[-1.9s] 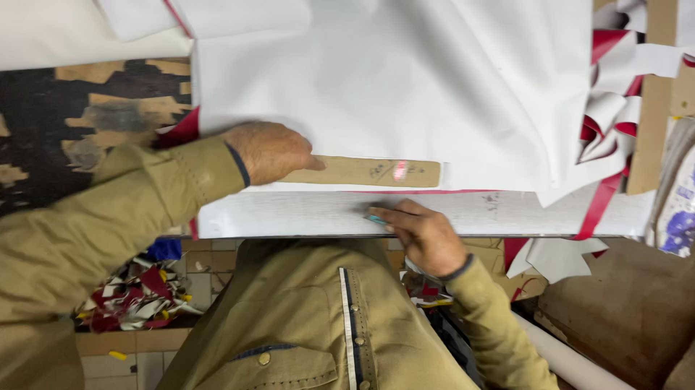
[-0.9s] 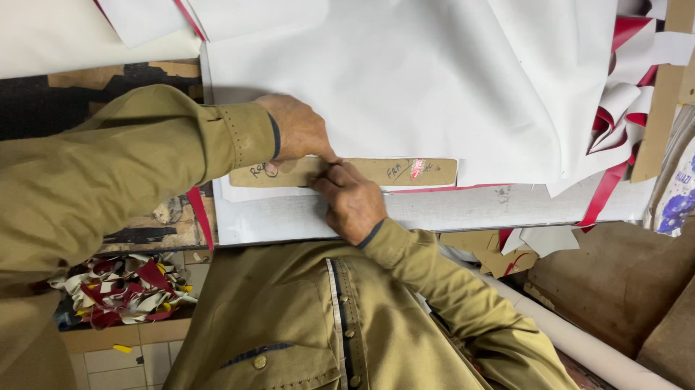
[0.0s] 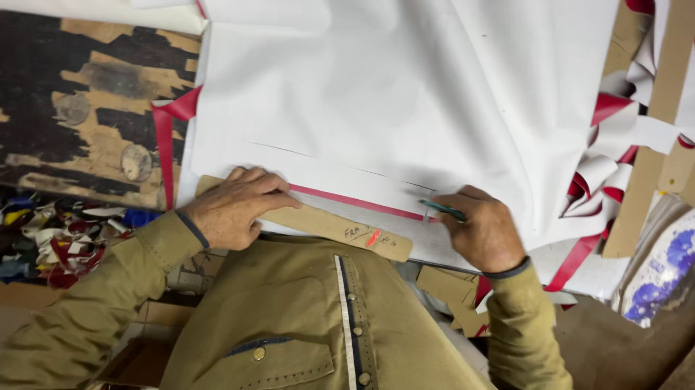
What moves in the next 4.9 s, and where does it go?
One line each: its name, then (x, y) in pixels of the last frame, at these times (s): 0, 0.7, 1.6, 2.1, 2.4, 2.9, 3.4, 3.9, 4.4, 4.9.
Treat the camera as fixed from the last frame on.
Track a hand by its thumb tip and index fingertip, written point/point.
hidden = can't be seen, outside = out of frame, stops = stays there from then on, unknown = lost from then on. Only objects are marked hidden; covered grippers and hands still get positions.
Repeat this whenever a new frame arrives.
long brown cardboard template: (304, 218) (289, 233) stops
teal-handled cutting knife: (443, 209) (300, 191) (290, 173) (283, 162) (260, 186) (286, 179) (311, 172) (331, 184) (391, 172) (482, 214)
wide white and red leather strip: (331, 181) (331, 181) (331, 181) (331, 181) (331, 181) (331, 181) (331, 181) (310, 194) (344, 168) (403, 198)
thin white and red leather offcut: hidden hidden hidden hidden hidden hidden hidden (279, 205) (328, 214) (302, 230)
left hand: (256, 224)/(295, 206) (237, 182)/(251, 113) (244, 191)/(249, 105) (238, 201)/(249, 112) (227, 212)/(263, 161) (239, 202)/(257, 177) (236, 198)/(267, 162) (243, 182)/(241, 177) (338, 193)/(348, 177) (326, 200)/(323, 217)
right hand: (437, 222)/(432, 203) (303, 200)/(307, 186) (262, 167)/(240, 155) (302, 172)/(288, 161) (272, 199)/(255, 184) (265, 201)/(245, 181) (300, 192)/(304, 166) (306, 197)/(315, 188) (356, 170)/(347, 173) (438, 195)/(434, 196)

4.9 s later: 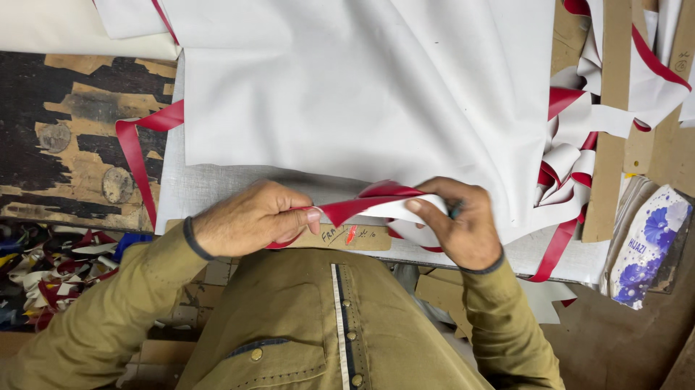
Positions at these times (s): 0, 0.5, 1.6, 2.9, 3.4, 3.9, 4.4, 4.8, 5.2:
teal-handled cutting knife: (454, 210) (397, 176) (325, 213) (344, 164) (418, 197) (478, 230) (467, 242) (450, 245) (462, 249)
wide white and red leather strip: (380, 202) (345, 185) (354, 196) (348, 196) (323, 213) (399, 219) stops
thin white and red leather offcut: (288, 241) (294, 208) (274, 229) (319, 190) stops
left hand: (308, 210)/(307, 226) (287, 201)/(275, 197) (269, 227)/(284, 203) (345, 250)/(315, 216) (263, 180)/(266, 171) (381, 225)/(430, 213) (417, 223)/(407, 204) (411, 224)/(400, 206) (410, 224)/(401, 205)
right hand: (412, 196)/(410, 197) (400, 187)/(395, 169) (332, 228)/(313, 211) (325, 181)/(328, 169) (373, 226)/(381, 218) (469, 242)/(461, 231) (465, 253)/(451, 235) (458, 256)/(447, 240) (475, 271)/(463, 250)

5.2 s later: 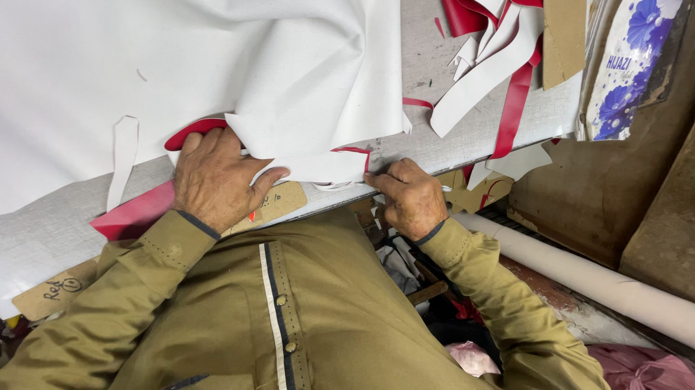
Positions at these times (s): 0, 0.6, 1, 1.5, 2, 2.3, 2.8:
teal-handled cutting knife: (354, 183) (367, 189) (264, 163) (322, 127) (421, 250) (630, 131) (434, 150)
wide white and red leather strip: (282, 168) (257, 197) (257, 254) (170, 301) (269, 254) (466, 72) (481, 28)
large white leather sheet with red underside: (163, 65) (163, 65) (163, 65) (157, 44) outside stops
left hand: (286, 178)/(270, 158) (254, 216)/(270, 191) (240, 291)/(265, 268) (152, 345)/(175, 297) (231, 282)/(255, 226) (378, 63)/(384, 28) (171, 161)/(158, 134)
right hand: (394, 194)/(368, 178) (339, 204)/(331, 172) (227, 178)/(241, 158) (285, 141)/(309, 151) (381, 302)/(386, 274) (557, 138)/(559, 134) (388, 136)/(405, 118)

